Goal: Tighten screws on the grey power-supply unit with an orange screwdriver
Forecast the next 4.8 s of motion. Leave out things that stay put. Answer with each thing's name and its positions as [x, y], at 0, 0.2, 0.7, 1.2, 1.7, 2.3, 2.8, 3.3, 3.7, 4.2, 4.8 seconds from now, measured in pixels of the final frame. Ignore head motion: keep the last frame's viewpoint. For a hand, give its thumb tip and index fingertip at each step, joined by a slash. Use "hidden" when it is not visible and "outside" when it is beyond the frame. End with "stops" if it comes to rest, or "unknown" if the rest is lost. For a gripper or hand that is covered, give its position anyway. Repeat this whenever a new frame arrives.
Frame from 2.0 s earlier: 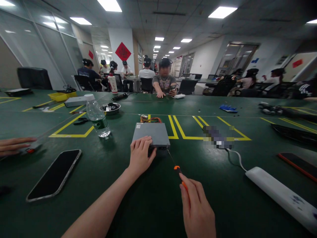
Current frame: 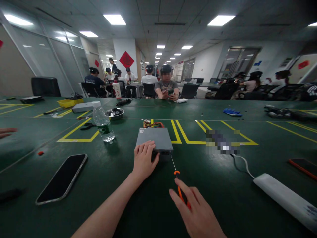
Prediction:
orange and black screwdriver: [178, 179] [176, 180] [173, 181] [174, 180] [173, 181] [174, 181] [174, 182] [175, 181] [168, 182] [168, 181] [171, 177]
right hand: [183, 202]/[170, 191] [177, 207]/[171, 199] [175, 213]/[171, 200] [177, 213]/[172, 201] [174, 210]/[169, 200] [175, 213]/[172, 199] [174, 212]/[171, 199] [177, 210]/[174, 200] [173, 211]/[170, 200] [173, 206]/[169, 198] [178, 196]/[173, 188]

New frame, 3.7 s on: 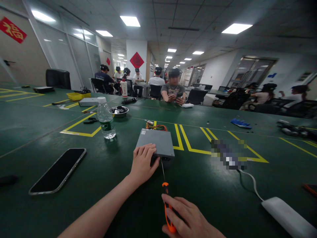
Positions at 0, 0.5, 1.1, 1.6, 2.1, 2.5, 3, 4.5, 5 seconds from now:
orange and black screwdriver: [166, 192] [166, 190] [170, 188] [165, 188] [162, 189] [163, 189] [163, 189] stops
right hand: [168, 226]/[166, 213] [169, 221]/[166, 211] [176, 210]/[171, 201] [165, 219]/[160, 210] [162, 228]/[158, 210] [161, 228]/[159, 211] [164, 227]/[161, 211] [160, 225]/[157, 208] [157, 228]/[156, 207]

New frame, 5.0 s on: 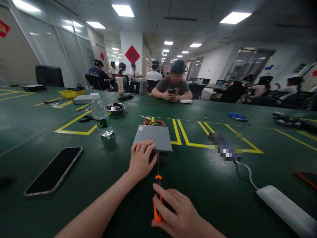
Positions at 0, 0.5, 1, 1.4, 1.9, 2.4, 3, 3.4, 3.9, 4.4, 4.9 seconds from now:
orange and black screwdriver: [158, 184] [160, 183] [163, 182] [178, 182] [178, 182] [179, 181] [181, 181] [174, 183] [170, 185] stops
right hand: [156, 221]/[154, 202] [158, 219]/[157, 205] [164, 218]/[164, 198] [183, 213]/[176, 198] [184, 211]/[177, 196] [184, 209]/[176, 196] [186, 205]/[178, 196] [176, 212]/[169, 203] [169, 221]/[165, 205] stops

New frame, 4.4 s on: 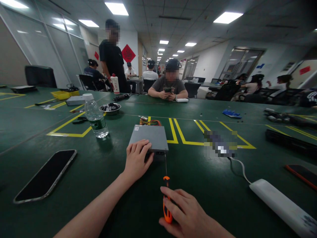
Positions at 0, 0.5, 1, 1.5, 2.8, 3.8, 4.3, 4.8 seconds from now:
right hand: [164, 219]/[162, 203] [163, 219]/[162, 203] [163, 224]/[164, 203] [164, 221]/[164, 204] [166, 217]/[165, 201] [168, 212]/[164, 203] [170, 217]/[167, 202] [168, 219]/[166, 205]

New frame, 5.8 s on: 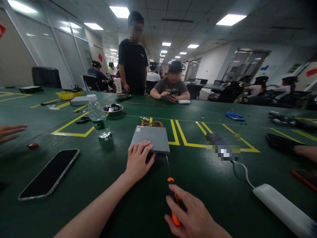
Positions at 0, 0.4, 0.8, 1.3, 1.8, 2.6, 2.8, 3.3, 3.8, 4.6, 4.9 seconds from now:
right hand: [171, 213]/[167, 201] [167, 215]/[167, 202] [169, 222]/[165, 203] [166, 222]/[162, 204] [176, 217]/[172, 201] [172, 208]/[174, 192] [169, 208]/[175, 192] [172, 202]/[172, 186] [172, 202]/[174, 185] [171, 204]/[175, 186] [177, 204]/[178, 185]

